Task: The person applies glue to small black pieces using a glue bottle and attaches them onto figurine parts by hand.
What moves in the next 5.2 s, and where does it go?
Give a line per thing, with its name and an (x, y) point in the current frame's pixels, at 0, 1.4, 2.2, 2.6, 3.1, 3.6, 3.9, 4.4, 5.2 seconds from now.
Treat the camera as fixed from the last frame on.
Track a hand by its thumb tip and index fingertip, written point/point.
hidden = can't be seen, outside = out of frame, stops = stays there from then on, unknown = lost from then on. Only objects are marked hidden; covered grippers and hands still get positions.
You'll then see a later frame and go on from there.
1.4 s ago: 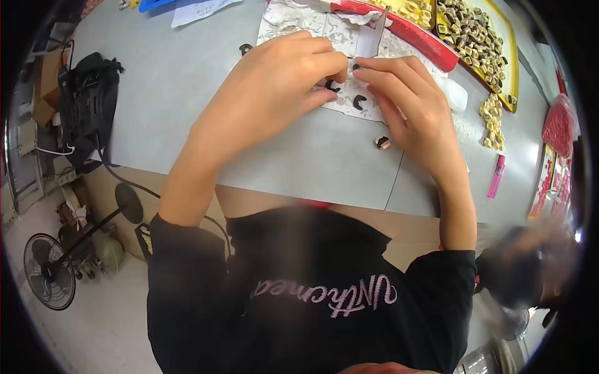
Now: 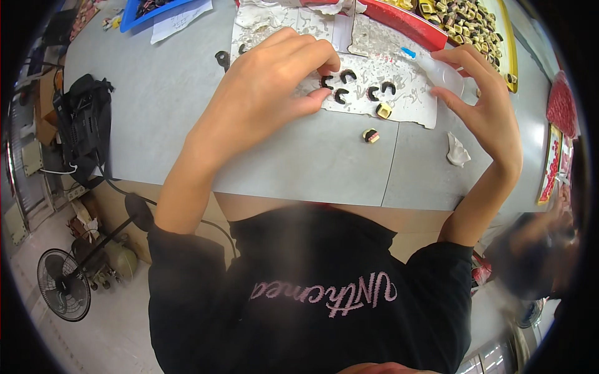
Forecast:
white glue bottle with blue nozzle: (444, 75) (452, 53) (440, 57) (446, 57) (449, 59) (444, 57) (447, 55) (447, 55) (414, 62)
black C-shaped piece: (326, 82) (368, 97) (368, 97) (368, 98) (369, 101) (370, 104) (370, 104) (370, 102) (339, 69)
left hand: (320, 87)/(329, 70) (361, 108)/(362, 77) unknown
right hand: (443, 90)/(441, 58) (485, 49)/(444, 47) (468, 47)/(428, 51) (474, 48)/(434, 50) (478, 51)/(440, 50) (469, 49)/(432, 50) (475, 49)/(436, 50) (474, 47)/(435, 49) (408, 68)/(432, 56)

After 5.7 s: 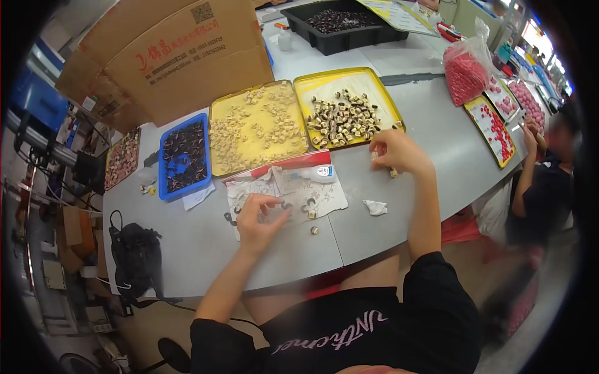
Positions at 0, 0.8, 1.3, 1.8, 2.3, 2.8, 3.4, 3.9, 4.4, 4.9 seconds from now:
black C-shaped piece: (285, 206) (291, 209) (281, 198) (285, 202) (291, 207) (291, 209) (297, 212) (293, 208) (297, 198) (296, 199)
left hand: (288, 210)/(277, 201) (300, 215)/(288, 205) (290, 202)/(275, 193) (292, 205)/(281, 196) (295, 214)/(283, 204) (297, 217)/(285, 208) (303, 219)/(293, 207) (301, 212)/(297, 203) (306, 201)/(299, 189) (296, 208)/(291, 200)
right hand: (376, 165)/(378, 154) (338, 163)/(334, 159) (317, 230)/(310, 217) (319, 238)/(310, 232) (306, 209)/(296, 199) (307, 205)/(300, 194) (309, 214)/(306, 199) (303, 205)/(295, 197) (307, 197)/(296, 196) (297, 206)/(292, 204)

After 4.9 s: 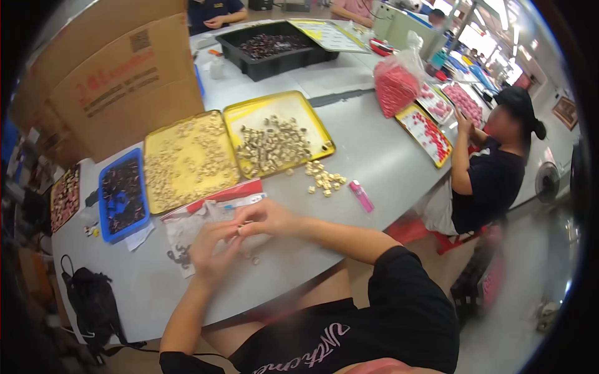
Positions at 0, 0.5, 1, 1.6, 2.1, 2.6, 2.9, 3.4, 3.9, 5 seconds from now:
white glue bottle with blue nozzle: (245, 202) (245, 202) (245, 202) (245, 202) (255, 201) (256, 192) (265, 173) (244, 206) (238, 217) (241, 218)
black C-shaped piece: (240, 227) (257, 240) (254, 241) (269, 246) stops
cream figurine part: (253, 231) (260, 240) (257, 240) (269, 246) stops
left hand: (241, 236)/(235, 229) (260, 246)/(251, 237) (259, 245)/(248, 235) (235, 254)/(226, 244) (235, 252)/(227, 243) (227, 251)/(221, 239) (228, 249)/(221, 237) (228, 248)/(221, 237) stops
right hand: (241, 234)/(236, 232) (263, 246)/(259, 242) (260, 249)/(255, 244) (288, 212)/(288, 198) (265, 208)/(265, 191) (268, 201)/(264, 180) (283, 165)/(268, 159) (253, 193)/(250, 195) (244, 209)/(245, 205) (246, 210)/(248, 207)

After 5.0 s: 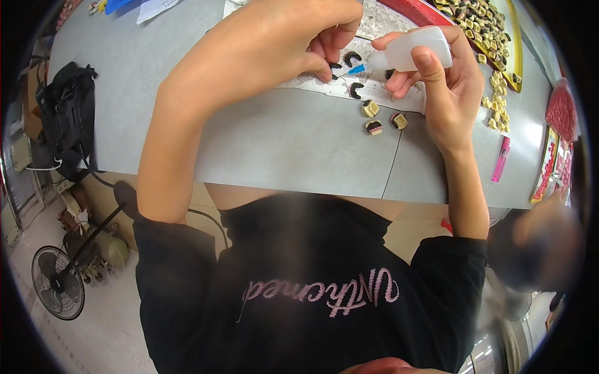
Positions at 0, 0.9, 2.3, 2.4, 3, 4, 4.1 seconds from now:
white glue bottle with blue nozzle: (415, 50) (419, 46) (427, 45) (428, 46) (435, 44) stops
right hand: (423, 44)/(412, 40) (426, 39)/(417, 32) (436, 41)/(425, 35) (437, 41)/(426, 35) (448, 37)/(438, 33) (458, 31)/(451, 40) (460, 32)/(452, 41)

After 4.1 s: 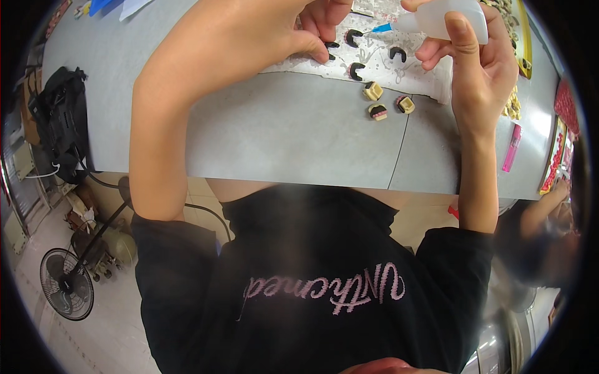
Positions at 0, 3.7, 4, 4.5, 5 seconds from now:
white glue bottle with blue nozzle: (447, 21) hidden hidden hidden (470, 31)

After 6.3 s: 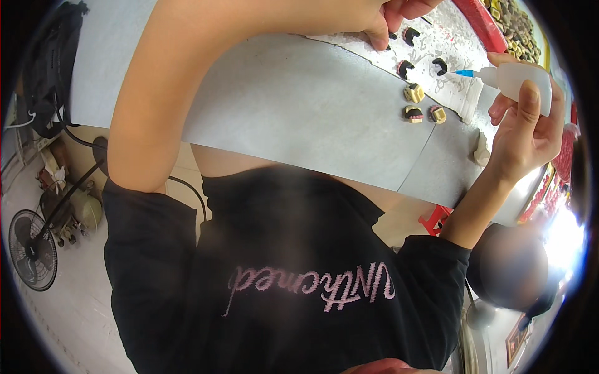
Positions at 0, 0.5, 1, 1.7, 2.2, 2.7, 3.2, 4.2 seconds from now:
white glue bottle with blue nozzle: (518, 84) (515, 84) (528, 84) (544, 86) (494, 81) (487, 56) stops
black C-shaped piece: (390, 40) (390, 39) (389, 41) (393, 39) (379, 41) (401, 36) (429, 36) (468, 49)
left hand: (392, 27)/(401, 12) (390, 25)/(399, 12) (387, 29)/(398, 14) (392, 28)/(403, 11) (363, 45)/(382, 21) (383, 40)/(399, 11) (413, 43)/(429, 11) (451, 64)/(459, 1)

